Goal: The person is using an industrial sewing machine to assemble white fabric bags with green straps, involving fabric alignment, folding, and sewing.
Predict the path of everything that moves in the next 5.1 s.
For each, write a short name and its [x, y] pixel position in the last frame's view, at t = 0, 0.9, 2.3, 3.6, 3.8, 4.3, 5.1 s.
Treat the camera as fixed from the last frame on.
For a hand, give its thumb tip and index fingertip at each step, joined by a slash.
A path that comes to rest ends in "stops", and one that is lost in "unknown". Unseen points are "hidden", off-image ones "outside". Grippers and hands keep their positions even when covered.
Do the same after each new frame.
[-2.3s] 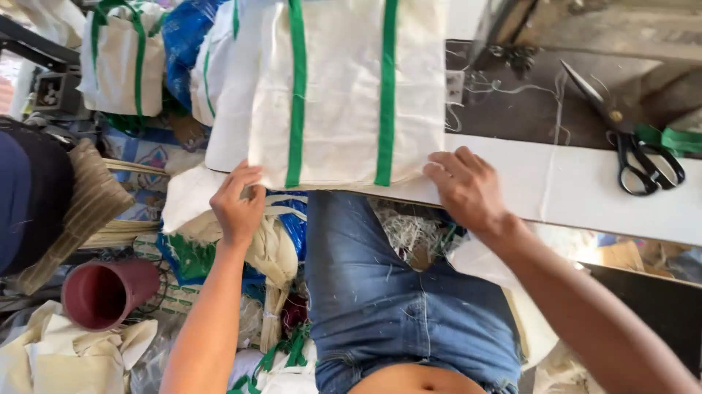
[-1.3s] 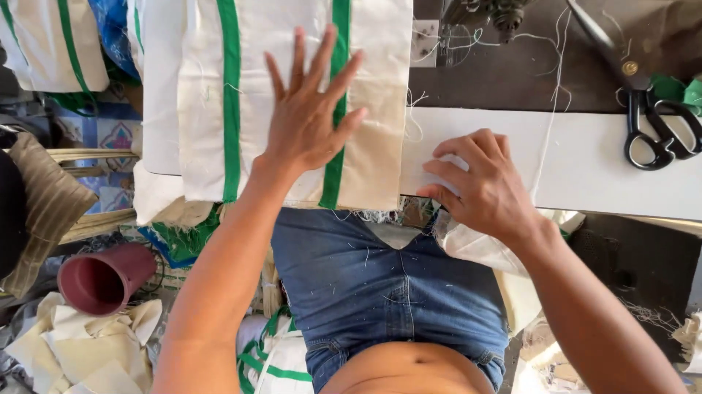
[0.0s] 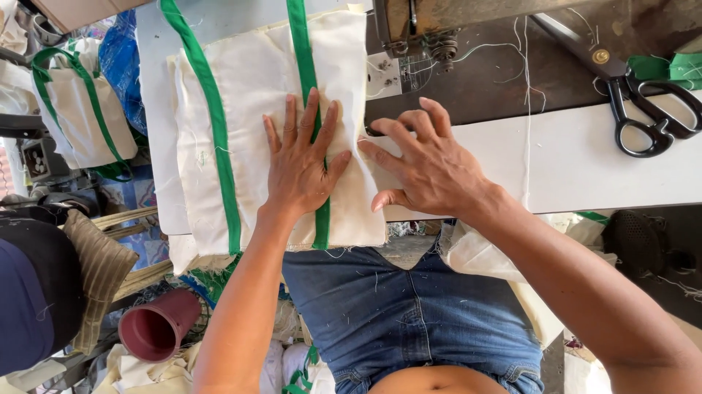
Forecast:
white bag panels with green straps: [272, 134] [272, 134] [291, 143] [264, 144] [264, 144] [270, 144] [260, 152]
left hand: [350, 153]/[338, 105] [348, 153]/[337, 105] [191, 152]/[184, 163] [183, 148]/[166, 149] [272, 88]/[263, 74] [289, 22]/[281, 35] [364, 95]/[343, 53]
right hand: [367, 210]/[367, 146] [367, 218]/[373, 157] [367, 203]/[377, 157] [359, 209]/[373, 147] [359, 212]/[368, 147] [363, 210]/[375, 152] [367, 208]/[375, 161]

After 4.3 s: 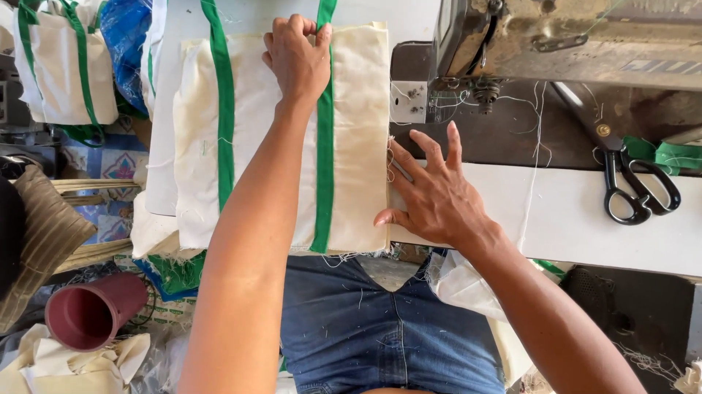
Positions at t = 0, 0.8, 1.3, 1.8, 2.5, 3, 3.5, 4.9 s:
white bag panels with green straps: [283, 140] [283, 146] [283, 146] [281, 146] [278, 144] [278, 145] [274, 147] [277, 160]
left hand: [326, 29]/[316, 39] [388, 113]/[377, 71] [387, 113]/[374, 73] [366, 260]/[359, 246] [347, 247]/[349, 242] [350, 249]/[353, 247] [353, 251]/[355, 245] [369, 197]/[370, 155]
right hand: [373, 223]/[391, 169] [378, 221]/[390, 177] [376, 244]/[372, 245] [397, 206]/[392, 158] [394, 198]/[393, 158] [376, 198]/[387, 152] [378, 203]/[385, 153] [375, 221]/[387, 177]

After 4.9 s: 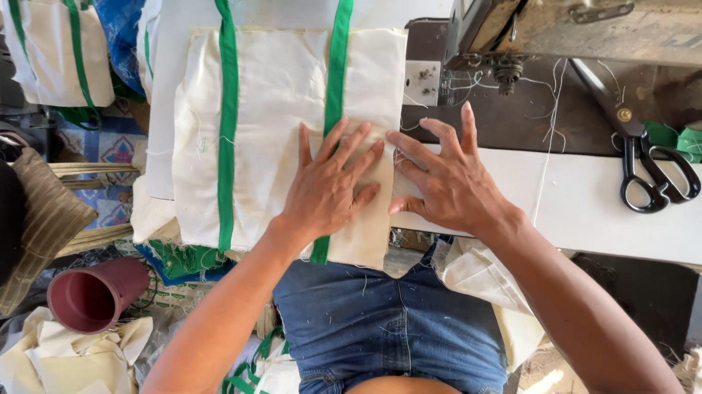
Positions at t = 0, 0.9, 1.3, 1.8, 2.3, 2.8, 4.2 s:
left hand: [381, 183]/[383, 139] [379, 102]/[376, 81] [382, 26]/[384, 39] [389, 28]/[391, 37] [381, 127]/[384, 72] [386, 142]/[388, 86] [391, 142]/[394, 86]
right hand: [390, 209]/[401, 163] [390, 215]/[385, 157] [394, 213]/[391, 155] [393, 216]/[393, 155] [394, 210]/[393, 152] [447, 158]/[454, 98] [532, 143]/[555, 117]

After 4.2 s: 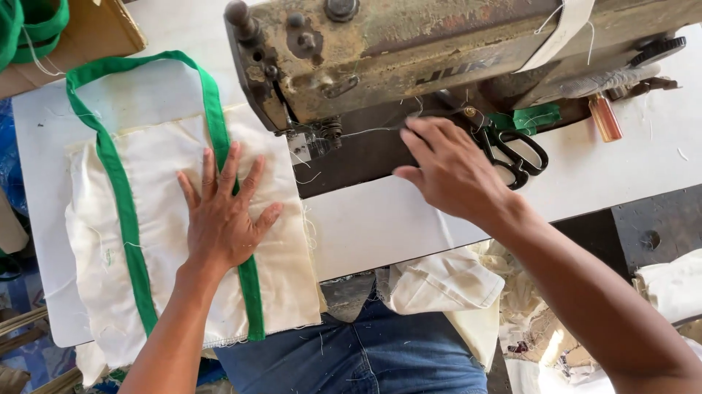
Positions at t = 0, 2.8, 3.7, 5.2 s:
left hand: [279, 206]/[262, 155] [278, 204]/[262, 156] [490, 275]/[484, 223] [482, 275]/[473, 217]
right hand: [399, 163]/[409, 135] [447, 118]/[466, 91] [497, 324]/[497, 317] [487, 340]/[489, 333]

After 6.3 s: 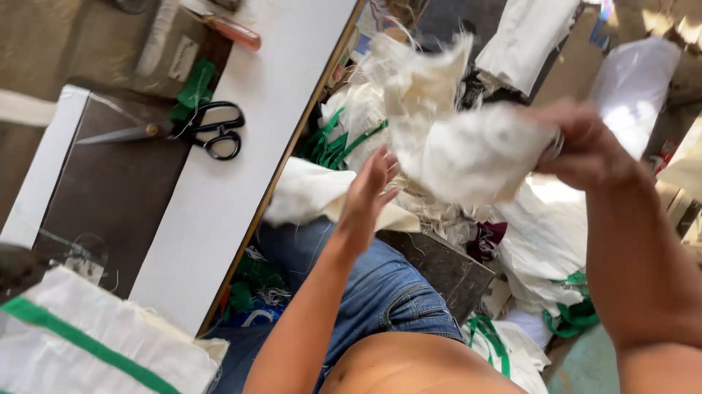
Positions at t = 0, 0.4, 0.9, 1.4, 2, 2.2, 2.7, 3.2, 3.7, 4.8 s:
frayed white fabric scrap: [466, 142] [468, 199] [489, 181] [434, 184] [418, 139] [447, 135] [398, 155] [365, 158] [388, 188] [420, 182]
white hemmed cloth: [307, 192] [319, 196] [332, 189] [308, 191] stops
left hand: [397, 187]/[370, 146] [348, 220]/[322, 212] [330, 205]/[320, 202] [357, 178]/[373, 207] [412, 154]/[406, 149] [374, 162]/[375, 162] [405, 150]/[389, 136] [359, 160]/[356, 138] [368, 194]/[371, 151] [390, 170]/[363, 142]
right hand: [532, 165]/[514, 134] [503, 203]/[496, 192] [516, 201]/[513, 188] [460, 203]/[454, 188] [422, 177]/[449, 135] [460, 106]/[457, 116] [423, 157]/[427, 149] [624, 125]/[602, 136] [401, 164]/[389, 146] [430, 138]/[424, 150]

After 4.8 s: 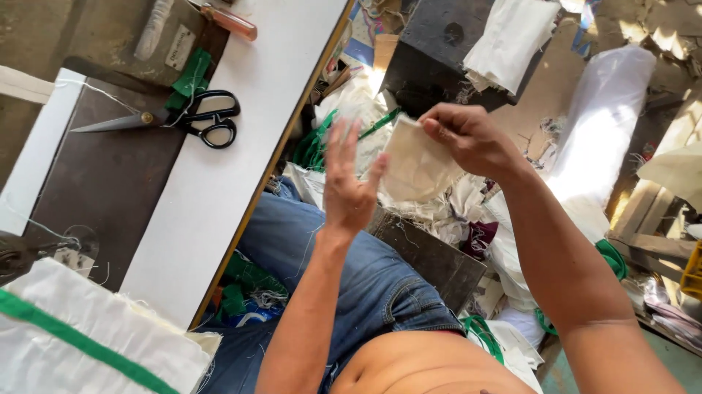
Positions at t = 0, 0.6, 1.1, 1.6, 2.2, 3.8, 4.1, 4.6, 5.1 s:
white bag panels with green straps: [82, 345] [82, 345] [82, 345] [82, 345] [82, 345] outside outside stops
frayed white fabric scrap: [417, 164] [403, 164] [392, 170] [351, 176] [342, 191] hidden outside outside [130, 335]
left hand: [388, 154]/[360, 129] [363, 142]/[358, 140] [385, 153]/[380, 154] [326, 172]/[329, 170] [322, 177]/[331, 174] outside/[7, 393] outside/[57, 378] outside [53, 295]/[59, 301]
right hand: [426, 122]/[420, 134] [445, 155]/[445, 148] [420, 167]/[413, 144] [418, 110]/[426, 132] [373, 174]/[362, 161] unknown

